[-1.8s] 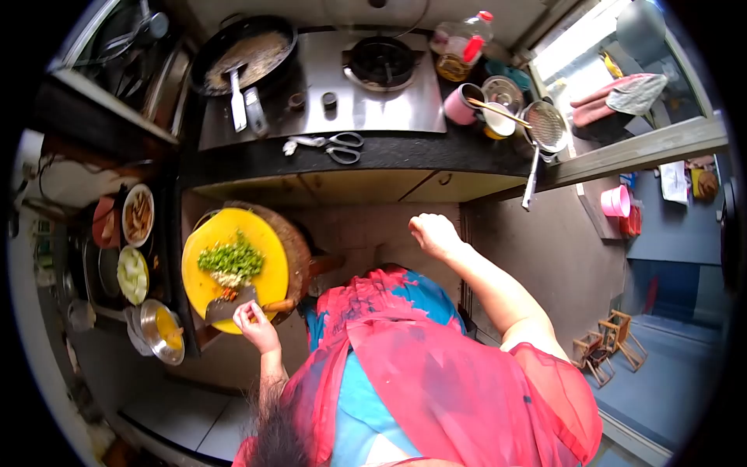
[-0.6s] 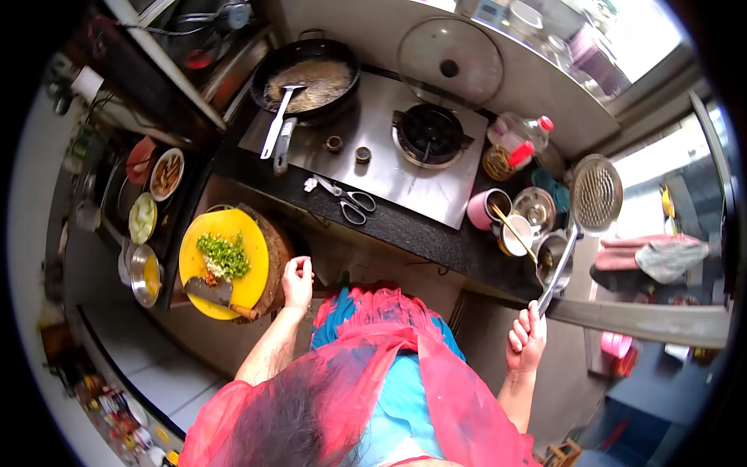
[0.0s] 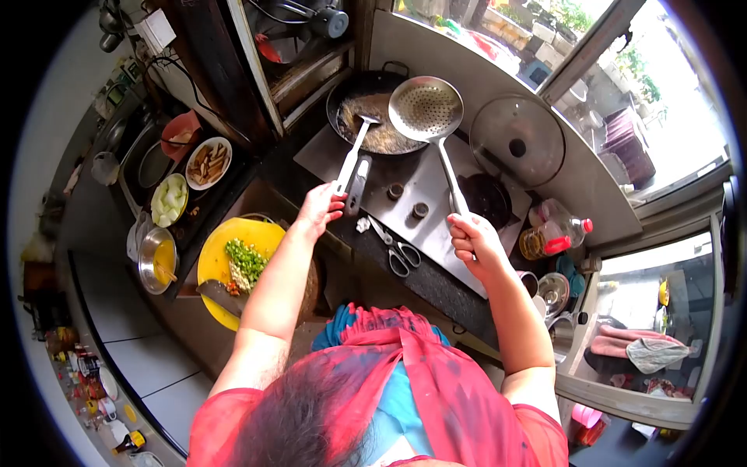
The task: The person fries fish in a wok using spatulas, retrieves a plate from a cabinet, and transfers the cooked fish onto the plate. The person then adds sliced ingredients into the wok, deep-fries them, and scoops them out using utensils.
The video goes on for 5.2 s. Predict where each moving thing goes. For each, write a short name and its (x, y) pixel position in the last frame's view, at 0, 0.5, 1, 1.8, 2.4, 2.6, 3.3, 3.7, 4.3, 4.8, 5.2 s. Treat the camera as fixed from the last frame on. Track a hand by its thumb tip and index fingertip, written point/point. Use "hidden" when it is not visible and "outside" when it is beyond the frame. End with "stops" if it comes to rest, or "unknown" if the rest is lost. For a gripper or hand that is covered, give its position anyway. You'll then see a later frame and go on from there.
perforated metal skimmer: (434, 128) (428, 97) (430, 107) (407, 94) (428, 101) (425, 109) (410, 94) (361, 116) (385, 98) (368, 94) (372, 93)
metal spatula with pale handle: (355, 148) (344, 150) (342, 159) (342, 163) (345, 165) (343, 166) (335, 170) stops
left hand: (335, 182)/(340, 187) (318, 167)/(327, 182) (309, 187)/(320, 204) (310, 190)/(323, 209) (311, 190)/(326, 209) (309, 193)/(324, 212) (299, 198)/(313, 217) stops
right hand: (454, 218)/(462, 225) (452, 158)/(461, 158) (463, 172)/(468, 173) (453, 147)/(458, 141) (470, 154)/(475, 155) (455, 163)/(462, 162) (440, 160)/(446, 165) (392, 179)/(397, 181) (418, 165)/(424, 158) (442, 133)/(434, 115) (455, 124)/(442, 106)

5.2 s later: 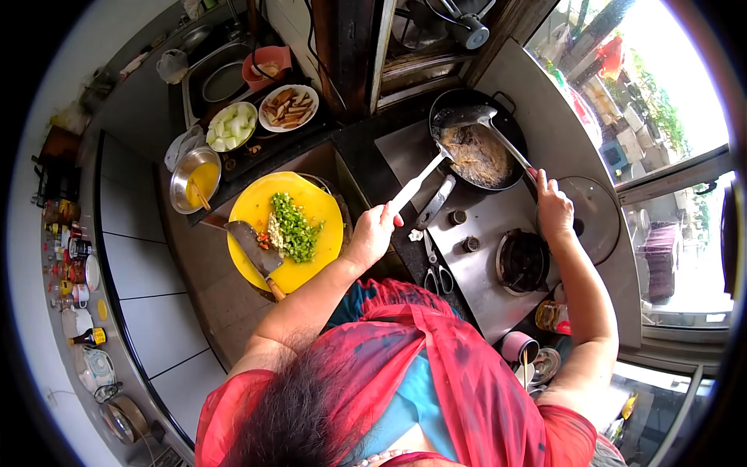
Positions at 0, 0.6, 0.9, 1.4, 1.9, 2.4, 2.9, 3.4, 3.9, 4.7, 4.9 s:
perforated metal skimmer: (484, 121) (514, 127) (537, 149) (532, 158) (506, 171) (510, 170) (532, 159) (510, 144) (495, 150) (488, 147) (506, 137)
metal spatula with pale handle: (420, 179) (430, 168) (448, 158) (452, 160) (447, 166) (441, 167) (452, 171) (442, 172) (435, 174) stops
batch of small fried fish: (477, 153) (477, 153) (477, 153) (493, 150) (483, 145) (482, 147) (505, 146) (475, 141) (465, 155) (496, 144) (479, 145)
left hand: (392, 203)/(396, 224) (397, 195)/(404, 217) (414, 184)/(419, 205) (421, 186)/(426, 205) (415, 189)/(420, 210) (407, 190)/(415, 213) (417, 195)/(422, 217) (408, 197)/(412, 220) (393, 197)/(393, 220) (400, 194)/(402, 216) (404, 193)/(405, 214)
right hand: (547, 193)/(544, 171) (545, 211)/(549, 197) (543, 214)/(549, 210) (532, 214)/(534, 219) (518, 213)/(516, 215) (533, 225)/(527, 225) (535, 217)/(535, 220) (513, 226)/(513, 224) (512, 241)/(507, 238) (498, 240)/(505, 228) (519, 230)/(524, 219)

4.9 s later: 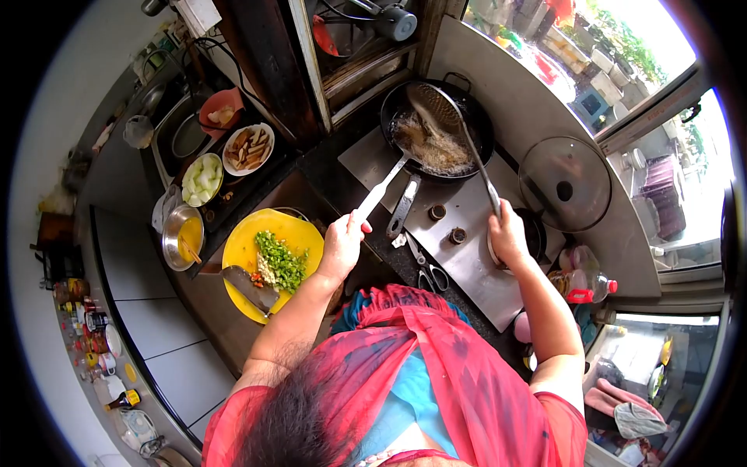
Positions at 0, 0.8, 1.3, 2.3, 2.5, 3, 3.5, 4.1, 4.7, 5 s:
perforated metal skimmer: (455, 121) (470, 131) (462, 124) (460, 142) (462, 139) (449, 146) (445, 148) (458, 130) (464, 127) (452, 133)
metal spatula with pale handle: (385, 182) (397, 167) (384, 177) (370, 179) (379, 168) (374, 173) (384, 179) stops
batch of small fried fish: (432, 138) (440, 130) (428, 135) (406, 141) (405, 136) (413, 138) (445, 130) (429, 139) stops
left hand: (357, 212)/(365, 231) (375, 196)/(383, 214) (359, 206)/(368, 226) (338, 202)/(348, 223) (356, 187)/(365, 208) (345, 194)/(352, 215) (355, 200)/(363, 223) (353, 205)/(363, 226) (358, 205)/(369, 225) (358, 209)/(369, 226)
right hand: (493, 214)/(496, 201) (513, 185)/(508, 186) (503, 198)/(503, 199) (506, 237)/(504, 232) (508, 236)/(506, 231) (499, 241)/(495, 236) (492, 236)/(495, 223) (495, 221)/(496, 213) (504, 216)/(507, 201) (495, 227)/(498, 213)

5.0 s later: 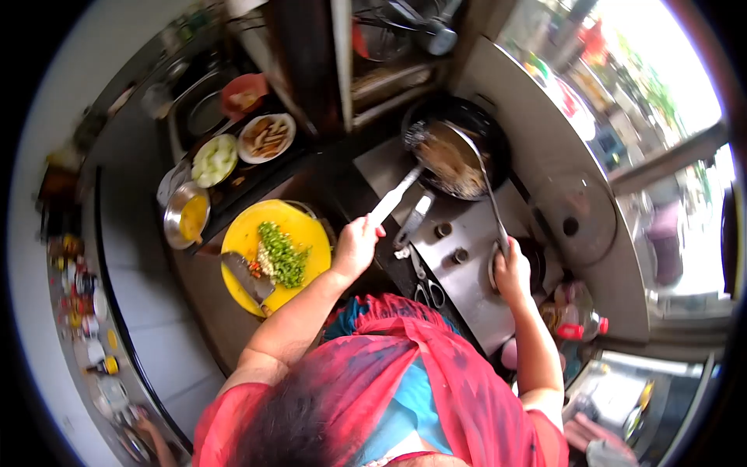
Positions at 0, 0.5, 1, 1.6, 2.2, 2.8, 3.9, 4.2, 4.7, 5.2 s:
perforated metal skimmer: (473, 155) (466, 154) (474, 152) (505, 154) (480, 159) (504, 146) (491, 143) (501, 143) (501, 146) (507, 151)
left hand: (371, 216)/(379, 235) (372, 225)/(378, 240) (372, 227)/(378, 247) (371, 228)/(380, 246) (373, 229)/(380, 247) (368, 231)/(377, 249) (363, 230)/(373, 249) stops
right hand: (501, 254)/(505, 240) (501, 246)/(501, 240) (507, 252)/(511, 245) (522, 243)/(528, 234) (506, 249)/(510, 240) (521, 234)/(527, 226) stops

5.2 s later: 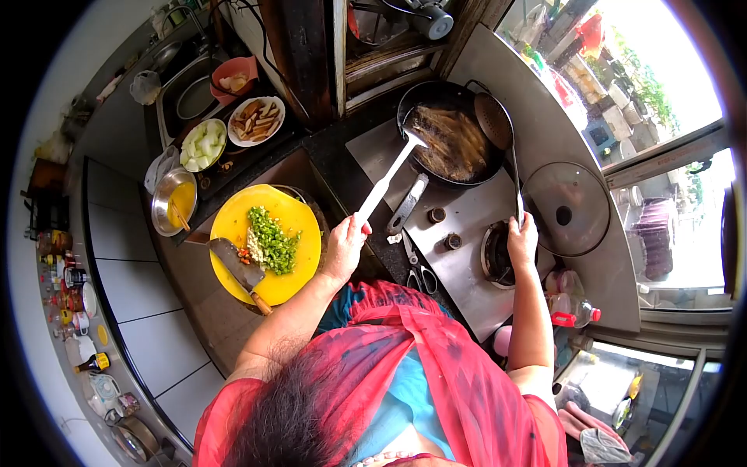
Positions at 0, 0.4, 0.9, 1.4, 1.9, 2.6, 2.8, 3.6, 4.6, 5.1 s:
perforated metal skimmer: (504, 138) (506, 138) (501, 139) (490, 144) (466, 115) (478, 123) (483, 134) (473, 152) (443, 159) (443, 159)
metal spatula with pale handle: (389, 176) (389, 177) (388, 178) (391, 173) (389, 170) (387, 167) (397, 148) (411, 144) (395, 176) (395, 176)
left hand: (357, 214)/(367, 232) (356, 216)/(367, 235) (354, 218)/(365, 237) (356, 216)/(368, 233) (359, 211)/(369, 229) (369, 193)/(377, 208) (373, 188)/(380, 198) (380, 166)/(385, 181) (257, 329)/(260, 321) (156, 398)/(158, 393)
right hand: (514, 217)/(519, 212) (514, 216)/(520, 212) (511, 214)/(517, 211) (504, 226)/(508, 223) (495, 200)/(502, 183) (500, 222)/(508, 210) (491, 220)/(501, 207) (452, 228)/(465, 223) (264, 337)/(253, 328) (155, 401)/(150, 399)

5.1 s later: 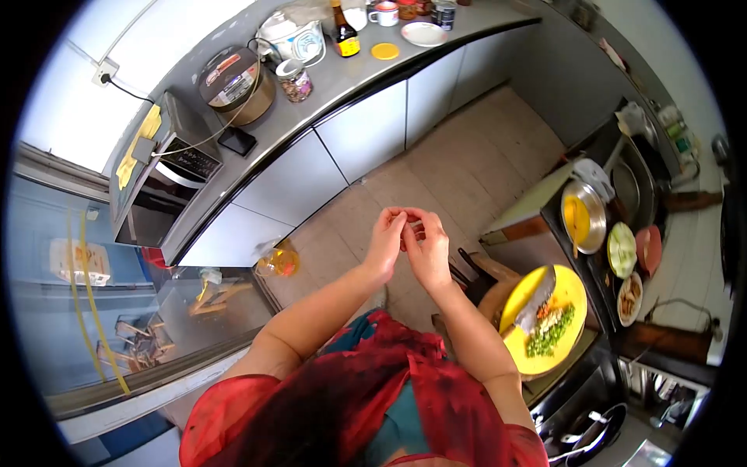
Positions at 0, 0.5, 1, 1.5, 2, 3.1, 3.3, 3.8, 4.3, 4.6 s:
grey cabinet door with black edges: (365, 131) (365, 131) (356, 134) (371, 137) (389, 148) (389, 148) (389, 148) (389, 148) (389, 148) hidden
grey cabinet door with black edges: (433, 93) (433, 93) (434, 87) (450, 85) (471, 100) stops
white plate: hidden hidden hidden hidden hidden hidden hidden (387, 91) (487, 117) (529, 183)
left hand: (402, 214)/(408, 215) (364, 106)/(368, 109) (392, 77)/(389, 72) (413, 106)/(412, 100) (403, 101)/(405, 106) (341, 81)/(337, 85) (339, 83)/(337, 87) (378, 88)/(375, 89) (482, 107)/(487, 94) (519, 168)/(539, 160)
right hand: (410, 225)/(411, 213) (371, 103)/(370, 103) (405, 70)/(415, 74) (438, 86)/(444, 86) (467, 107)/(482, 105) (410, 101)/(411, 96) (409, 100)/(409, 95) (430, 103)/(431, 99) (479, 134)/(473, 137) (511, 185)/(510, 187)

